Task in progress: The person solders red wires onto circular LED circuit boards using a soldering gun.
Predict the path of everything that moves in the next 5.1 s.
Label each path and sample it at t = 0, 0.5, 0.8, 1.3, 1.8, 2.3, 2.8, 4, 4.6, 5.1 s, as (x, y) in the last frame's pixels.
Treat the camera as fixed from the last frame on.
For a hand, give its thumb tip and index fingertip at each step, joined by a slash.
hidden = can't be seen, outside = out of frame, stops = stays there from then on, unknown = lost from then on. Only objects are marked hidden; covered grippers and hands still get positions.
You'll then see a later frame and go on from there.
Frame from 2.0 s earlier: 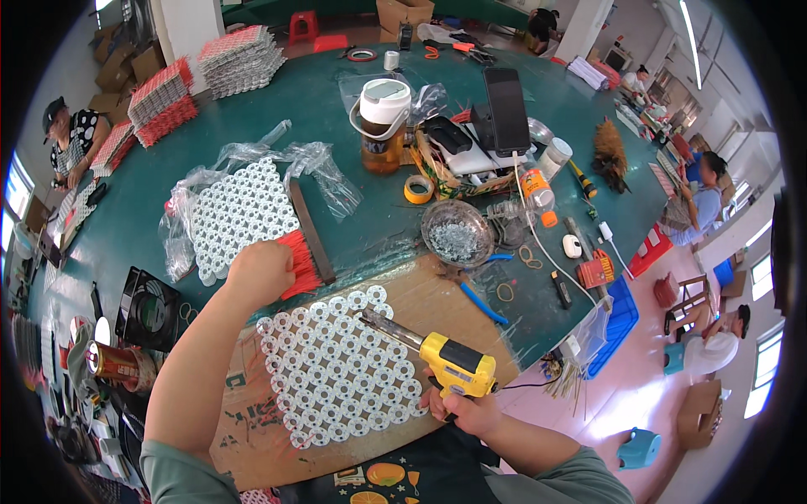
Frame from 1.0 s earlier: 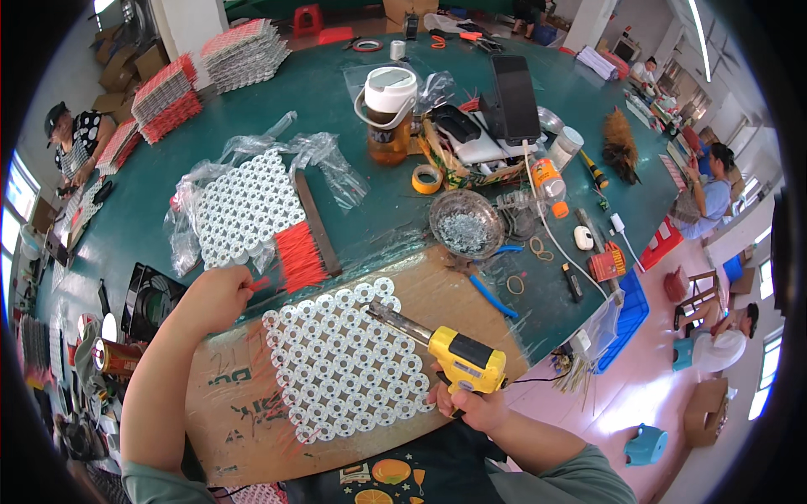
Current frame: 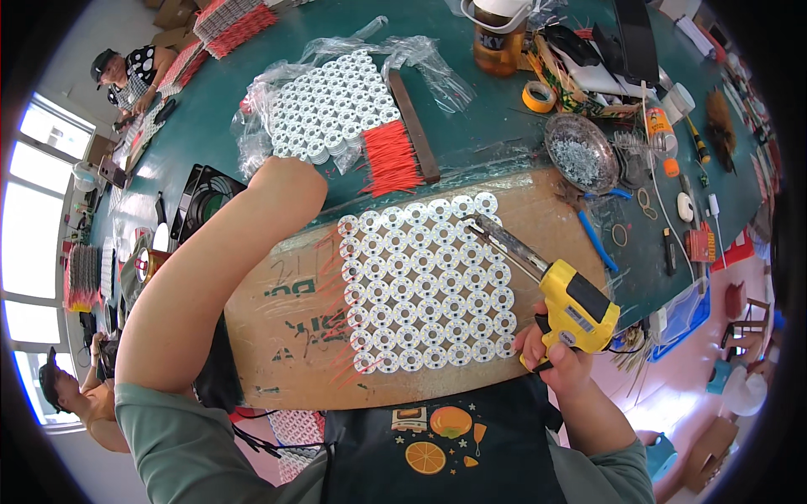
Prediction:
yellow soldering gun: (572, 302) (558, 304) (555, 304) (555, 311) (538, 374) (540, 404) (537, 416) (549, 407) (524, 392) (523, 391)
small bunch of red wires: hidden hidden hidden (373, 272) (388, 297) (387, 355) (395, 374) (397, 377) (386, 345) (387, 343)
left hand: (300, 200)/(294, 202) (304, 201)/(297, 203) (308, 204)/(310, 199) (364, 272)/(365, 262) (372, 307)/(379, 295) (367, 368)/(375, 351) (375, 390)/(384, 371) (377, 387)/(384, 369) (367, 363)/(374, 340) (369, 365)/(376, 339)
right hand: (554, 350)/(535, 300) (542, 353)/(524, 305) (537, 351)/(521, 305) (539, 358)/(522, 310) (516, 427)/(506, 377) (506, 445)/(514, 419) (512, 448)/(526, 431) (519, 453)/(509, 423) (503, 441)/(497, 405) (499, 430)/(501, 420)

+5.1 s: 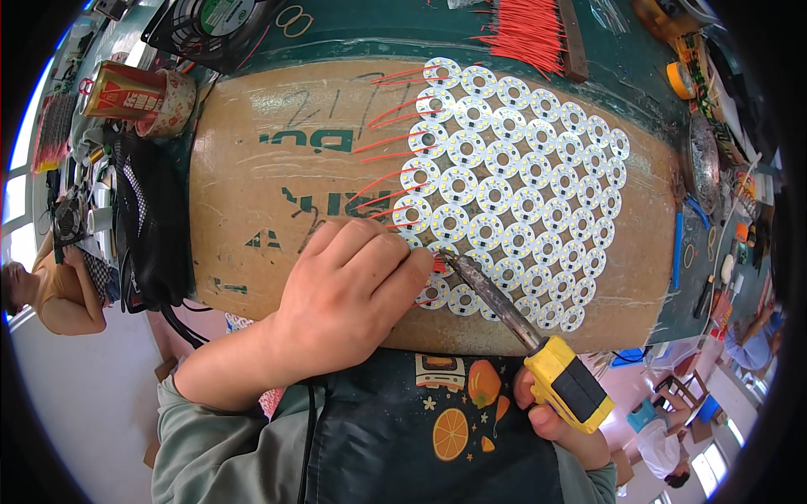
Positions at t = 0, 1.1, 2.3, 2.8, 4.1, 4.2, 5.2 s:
yellow soldering gun: (562, 375) (563, 386) (566, 377) (561, 370) (563, 377) (564, 376) (591, 356)
small bunch of red wires: (436, 265) (443, 280) (435, 254) (437, 250) (443, 261) (444, 261) (447, 207)
left hand: (397, 288)/(425, 255) (404, 299)/(433, 269) (390, 268)/(424, 247) (392, 268)/(424, 241) (407, 283)/(428, 255) (407, 283)/(427, 256) (403, 222)/(430, 205)
right hand: (527, 414)/(522, 397) (528, 424)/(518, 390) (525, 419)/(519, 388) (523, 412)/(508, 370) (518, 416)/(517, 396) (514, 417)/(516, 399) (547, 410)/(541, 376)

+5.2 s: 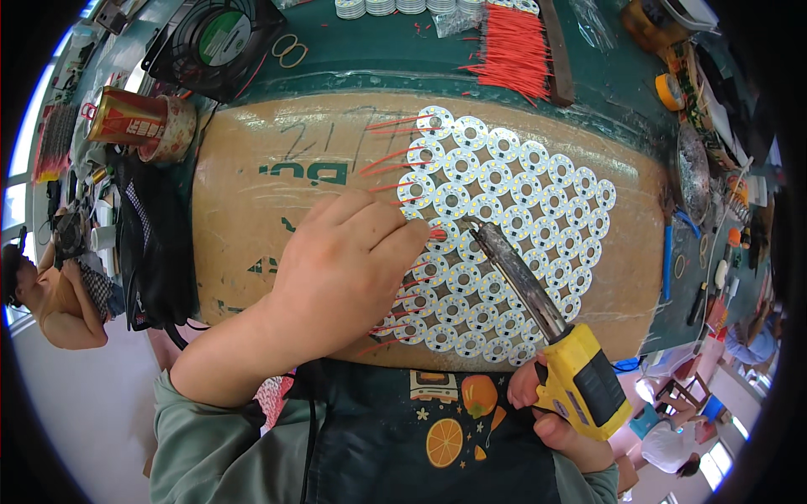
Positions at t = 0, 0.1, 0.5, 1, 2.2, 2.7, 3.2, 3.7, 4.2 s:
yellow soldering gun: (579, 370) (572, 373) (566, 365) (566, 364) (568, 374) (572, 374) (591, 355) (579, 330) (576, 330)
small bunch of red wires: (436, 234) (435, 234) (435, 236) (436, 237) (444, 250) (443, 249) (445, 214) (447, 202) (446, 202)
left hand: (396, 249)/(420, 233) (396, 249)/(421, 231) (393, 256)/(420, 233) (392, 258)/(420, 231) (399, 278)/(431, 246) (406, 275)/(430, 248) (404, 230)/(424, 213) (408, 222)/(436, 204) (413, 222)/(433, 203)
right hand: (536, 423)/(531, 390) (526, 431)/(525, 391) (515, 413)/(523, 402) (510, 410)/(521, 401) (519, 422)/(526, 409) (525, 425)/(529, 409) (545, 419)/(540, 354) (525, 384)/(526, 361) (524, 380)/(521, 350)

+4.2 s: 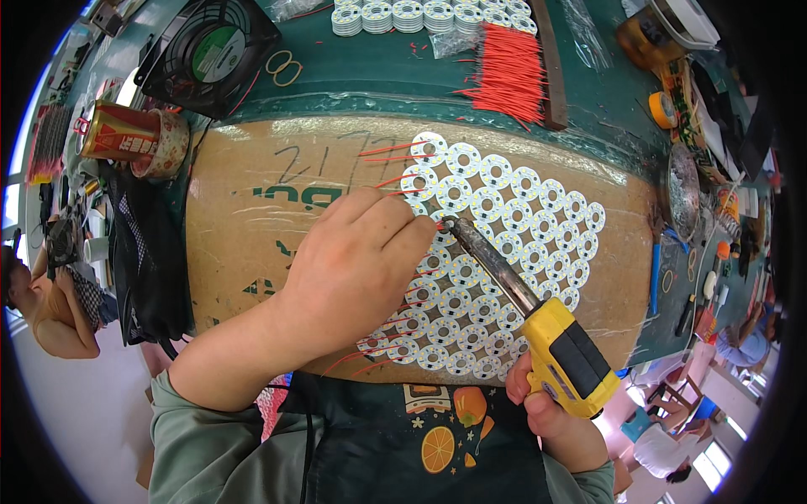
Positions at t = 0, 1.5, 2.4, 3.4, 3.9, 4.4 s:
yellow soldering gun: (564, 346) (565, 360) (573, 318) (585, 323) (574, 328) (570, 327)
small bunch of red wires: (439, 227) (447, 240) (451, 188) (450, 188) (458, 201) (457, 202)
left hand: (406, 246)/(426, 228) (412, 266)/(435, 242) (426, 203)/(441, 192) (426, 202)/(438, 192) (430, 217)/(448, 205) (431, 218)/(446, 207)
right hand: (513, 395)/(510, 366) (516, 404)/(519, 393) (522, 386)/(526, 320) (539, 378)/(533, 364) (524, 392)/(527, 331) (529, 382)/(524, 346)

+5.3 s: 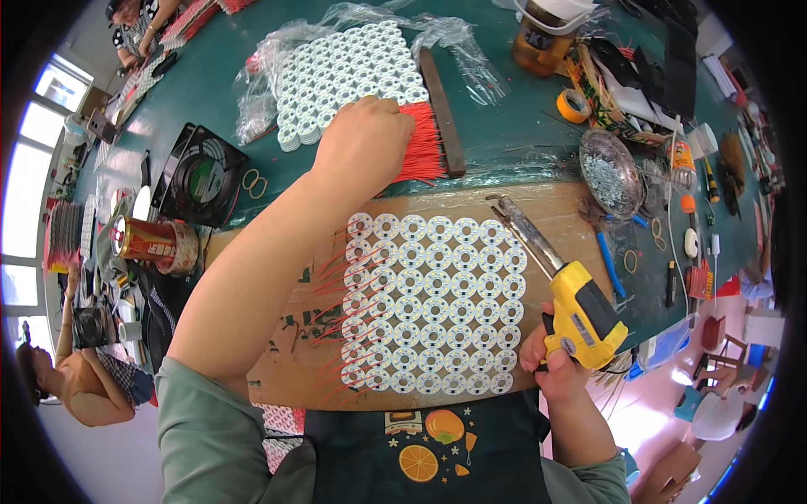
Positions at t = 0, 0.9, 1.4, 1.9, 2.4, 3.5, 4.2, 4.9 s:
yellow soldering gun: (581, 307) (566, 306) (569, 305) (572, 305) (576, 305) (550, 279) (569, 286) (517, 284)
small bunch of red wires: (417, 118) (418, 117) (421, 117) hidden hidden (483, 325) (415, 248) (382, 225)
left hand: (404, 135)/(398, 133) (399, 139)/(392, 134) (412, 128)/(407, 120) (314, 141)/(311, 139) (309, 163)/(304, 162) (471, 334)/(476, 322) (395, 261)/(402, 248) (365, 236)/(369, 224)
right hand: (553, 358)/(543, 298) (527, 356)/(531, 300) (530, 357)/(534, 301) (538, 358)/(535, 300) (546, 357)/(536, 298) (489, 330)/(502, 309) (506, 338)/(523, 302) (479, 348)/(488, 312)

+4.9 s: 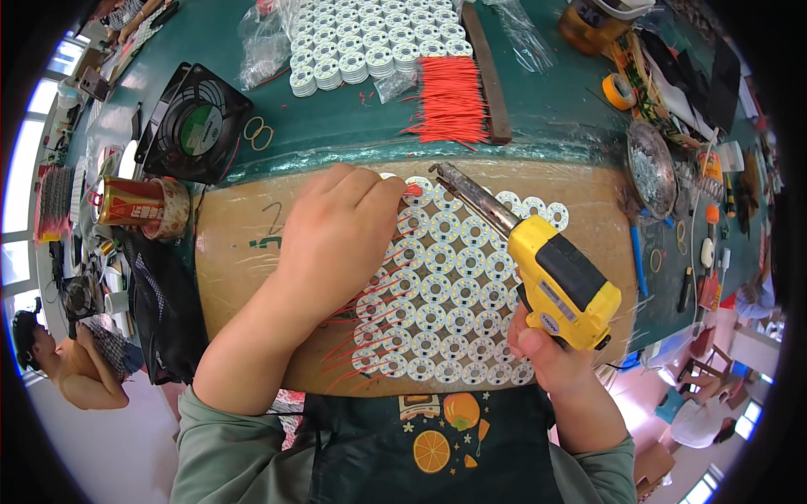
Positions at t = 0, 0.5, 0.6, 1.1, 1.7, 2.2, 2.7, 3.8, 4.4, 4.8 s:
yellow soldering gun: (555, 272) (548, 276) (548, 276) (544, 273) (560, 291) (552, 291) (566, 291) (559, 283) (567, 286) (569, 298)
small bunch of red wires: (412, 190) (413, 195) (413, 195) (414, 195) (424, 207) (424, 209) (424, 207) (442, 199) (444, 198) (453, 211)
left hand: (391, 201)/(396, 187) (391, 207)/(399, 191) (389, 208)/(399, 193) (390, 209)/(400, 192) (390, 221)/(406, 200) (394, 222)/(408, 203) (395, 222)/(408, 202) (419, 208)/(430, 195) (419, 206)/(430, 194) (425, 217)/(439, 204)
right hand: (510, 339)/(519, 298) (505, 336)/(513, 283) (505, 334)/(513, 287) (506, 331)/(513, 283) (515, 351)/(528, 284) (512, 348)/(518, 297) (520, 349)/(524, 289) (525, 339)/(529, 296) (533, 340)/(537, 283) (534, 351)/(542, 293)

